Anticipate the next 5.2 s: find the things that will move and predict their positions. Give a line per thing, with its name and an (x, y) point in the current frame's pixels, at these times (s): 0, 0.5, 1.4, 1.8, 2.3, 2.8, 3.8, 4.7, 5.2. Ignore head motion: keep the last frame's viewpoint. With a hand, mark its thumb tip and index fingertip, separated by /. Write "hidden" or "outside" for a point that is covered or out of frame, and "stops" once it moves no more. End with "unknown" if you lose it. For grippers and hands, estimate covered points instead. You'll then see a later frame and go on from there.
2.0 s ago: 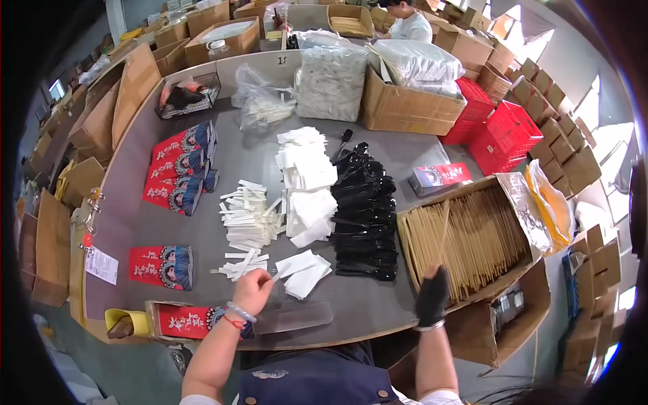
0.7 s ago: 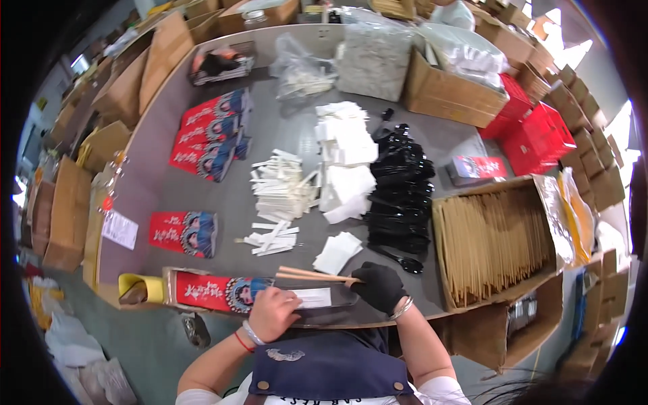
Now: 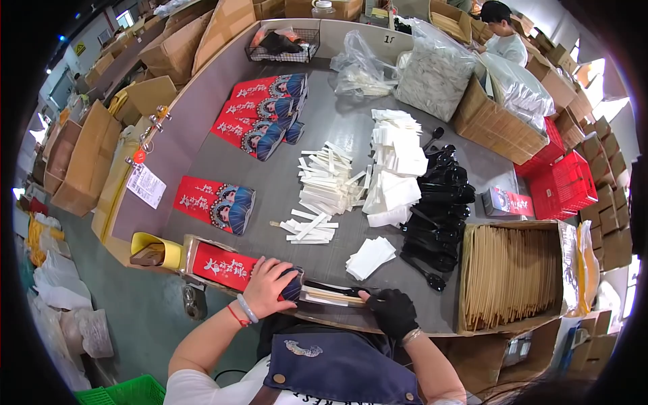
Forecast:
clear plastic scoop: (357, 298) (357, 298) (365, 285) (350, 296) (329, 292) (350, 296) stops
red printed pouch: (246, 272) (265, 275) (226, 209) (222, 197) stops
pair of wooden chopsticks: hidden hidden hidden hidden hidden hidden (529, 260) (421, 247) (411, 253)
left hand: (292, 307)/(295, 273) (313, 303)/(323, 274) (273, 245)/(282, 229) (306, 288)/(284, 253) (308, 282)/(291, 247) (308, 230)/(306, 229) (479, 382)/(477, 361) (351, 263)/(348, 261) (346, 264)/(343, 246)
right hand: (368, 308)/(369, 299) (327, 302)/(332, 292) (379, 309)/(395, 287) (365, 317)/(380, 294) (321, 304)/(332, 278) (491, 296)/(499, 295) (501, 290)/(501, 287) (425, 274)/(430, 270) (423, 278)/(428, 274)

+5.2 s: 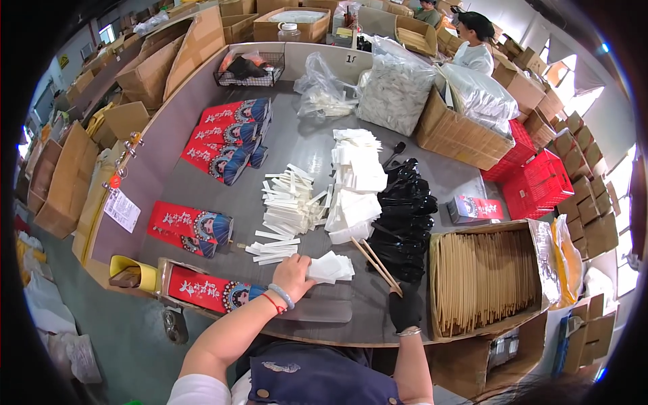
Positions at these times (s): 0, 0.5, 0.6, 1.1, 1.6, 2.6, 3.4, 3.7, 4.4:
red printed pouch: (218, 293) (218, 293) (218, 293) (218, 293) (219, 294) (226, 291) (224, 293) (224, 292) (216, 256)
pair of wooden chopsticks: (378, 266) (366, 272) (343, 276) (297, 294) (307, 311) hidden hidden hidden hidden
white folded napkin: (323, 267) (320, 299) (306, 310) (298, 314) (297, 312) hidden hidden hidden hidden
left hand: (313, 282)/(308, 264) (306, 303)/(308, 292) (297, 313)/(299, 299) (281, 333)/(287, 316) (267, 324)/(267, 292) (290, 314)/(299, 299) (297, 313)/(300, 305) (298, 313)/(301, 306) (273, 277)/(275, 272)
right hand: (392, 290)/(397, 286) (390, 292)/(394, 288) (369, 298)/(374, 294) (325, 310)/(325, 299) (345, 320)/(337, 303) (323, 315)/(319, 300) (317, 292)/(320, 276) (317, 291)/(320, 274) (343, 317)/(352, 297)

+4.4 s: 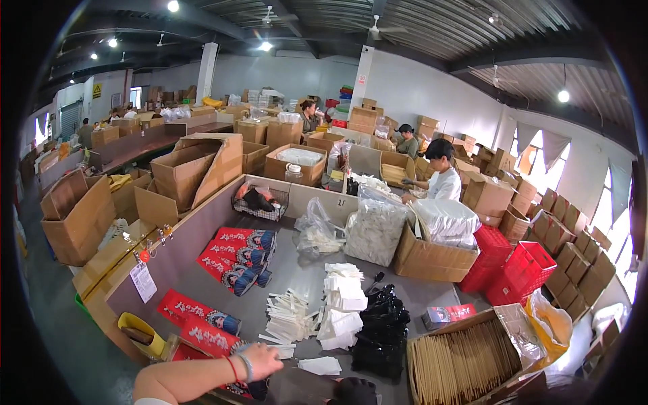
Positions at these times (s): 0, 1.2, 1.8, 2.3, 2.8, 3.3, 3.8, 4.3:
clear plastic scoop: hidden (312, 389) (308, 389) (301, 386) (304, 390) (284, 383) (306, 384) (306, 384)
red printed pouch: (223, 344) (188, 325) stops
left hand: (270, 370)/(271, 366) (271, 390)/(258, 372) (268, 390)/(257, 373) (266, 390)/(258, 372) (269, 388)/(258, 371) (269, 389)/(259, 370) (275, 349)/(274, 347) (275, 350)/(274, 348)
right hand: (331, 404)/(339, 387) outside/(331, 390) outside/(326, 391) (309, 404)/(318, 387) outside/(322, 389) (275, 400)/(279, 379) (445, 375)/(455, 371) (455, 373)/(460, 370)

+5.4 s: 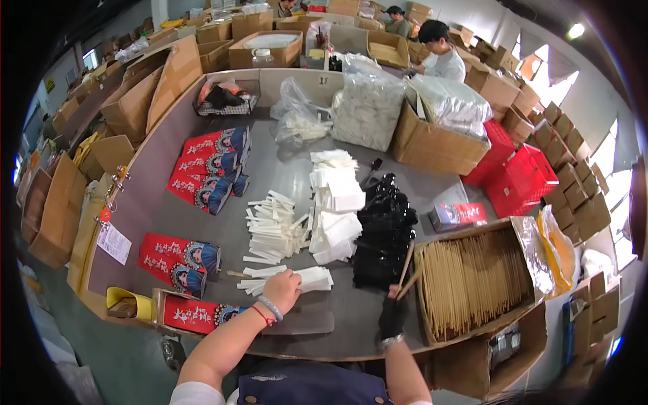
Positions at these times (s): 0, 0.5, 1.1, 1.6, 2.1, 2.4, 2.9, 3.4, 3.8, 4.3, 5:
red printed pouch: (210, 317) (210, 317) (210, 317) (210, 317) (227, 322) (236, 319) (216, 302) (176, 261) stops
pair of wooden chopsticks: (407, 273) (351, 235) (323, 265) (289, 308) (294, 329) hidden hidden hidden hidden hidden hidden
white folded napkin: (312, 277) (298, 325) (296, 325) (293, 330) hidden hidden hidden hidden hidden hidden hidden
left hand: (297, 296)/(293, 287) (284, 332)/(288, 322) (278, 345)/(283, 334) (270, 346)/(272, 332) (278, 342)/(277, 314) (281, 337)/(286, 310) (268, 315)/(273, 310) (266, 325)/(243, 299) (267, 323)/(248, 297) (258, 290)/(257, 288) (293, 289)/(292, 276)
right hand: (387, 289)/(386, 288) (371, 253)/(377, 248) (360, 269)/(357, 260) (316, 322)/(313, 308) (313, 333)/(307, 325) (300, 334)/(301, 325) (326, 334)/(329, 307) (324, 332)/(334, 316) (285, 338)/(289, 314) (463, 302)/(472, 297) (464, 295)/(470, 293)

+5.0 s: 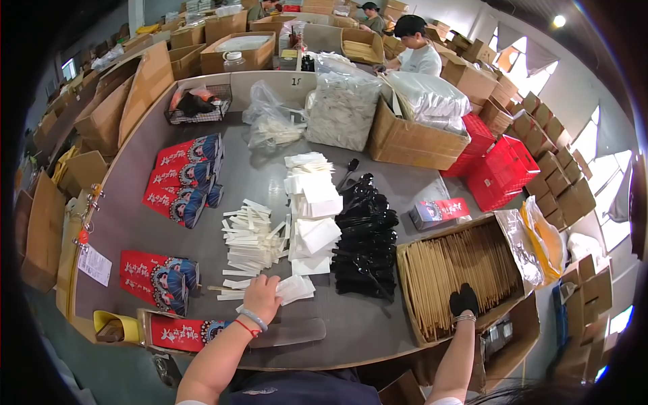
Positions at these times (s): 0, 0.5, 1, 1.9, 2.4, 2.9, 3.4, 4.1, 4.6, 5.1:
clear plastic scoop: (289, 332) (289, 332) (289, 332) (289, 332) (289, 332) hidden hidden (297, 318) (283, 337) (285, 331)
red printed pouch: (197, 334) (197, 334) (197, 334) (197, 334) (197, 334) (200, 334) (217, 335) (173, 283) (159, 268) (159, 268)
pair of wooden chopsticks: hidden (466, 255) (368, 266) (314, 287) (357, 300) (290, 334) (290, 338) hidden hidden hidden
white folded napkin: (293, 289) (291, 289) (283, 333) (281, 335) (281, 337) (276, 339) hidden hidden hidden hidden
black plastic spoon: hidden hidden hidden (328, 298) (294, 327) (285, 327) (279, 329) hidden hidden hidden
left hand: (280, 298)/(279, 285) (281, 308)/(276, 297) (275, 341)/(275, 328) (299, 328)/(300, 321) (264, 333)/(265, 332) (249, 355)/(243, 324) (271, 351)/(270, 322) (222, 302)/(224, 292) (258, 340)/(230, 312) (250, 303)/(247, 301)
right hand: (456, 293)/(462, 290) (439, 298)/(439, 296) (379, 294)/(387, 292) (311, 324)/(310, 323) (352, 322)/(350, 319) (330, 332)/(320, 324) (308, 337)/(307, 331) (319, 336)/(324, 313) (309, 348)/(313, 328) (357, 305)/(363, 292)

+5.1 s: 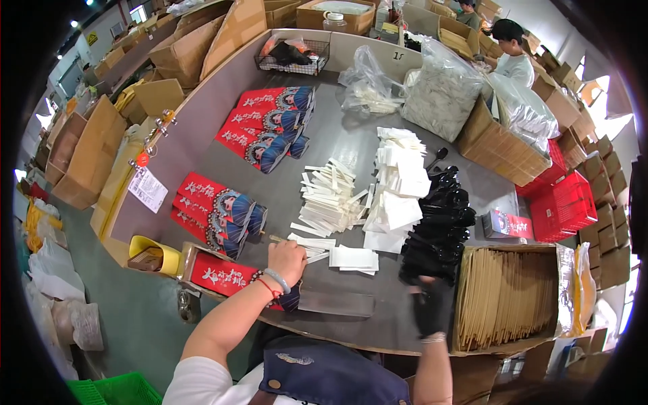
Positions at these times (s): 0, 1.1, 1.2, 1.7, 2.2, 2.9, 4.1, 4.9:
clear plastic scoop: (335, 303) (335, 303) (335, 303) (335, 303) (335, 303) (335, 303) (368, 295) (336, 302)
red printed pouch: (243, 280) (243, 280) (243, 280) (243, 280) (245, 282) (267, 284) (241, 236) (226, 192)
pair of wooden chopsticks: hidden (448, 260) (416, 273) (387, 281) (336, 299) hidden hidden hidden
white folded napkin: hidden (353, 259) (355, 262) (336, 303) (329, 308) hidden hidden hidden
left hand: (307, 262)/(305, 259) (337, 262)/(333, 256) (336, 267)/(330, 262) (318, 316)/(323, 304) (295, 315)/(296, 290) (313, 315)/(325, 287) (282, 265)/(293, 257) (304, 293)/(289, 262)
right hand: (412, 293)/(422, 282) (458, 298)/(458, 295) (430, 295)/(435, 291) (410, 298)/(411, 292) (363, 314)/(362, 299) (325, 310)/(331, 301) (370, 313)/(382, 288) (317, 315)/(326, 288)

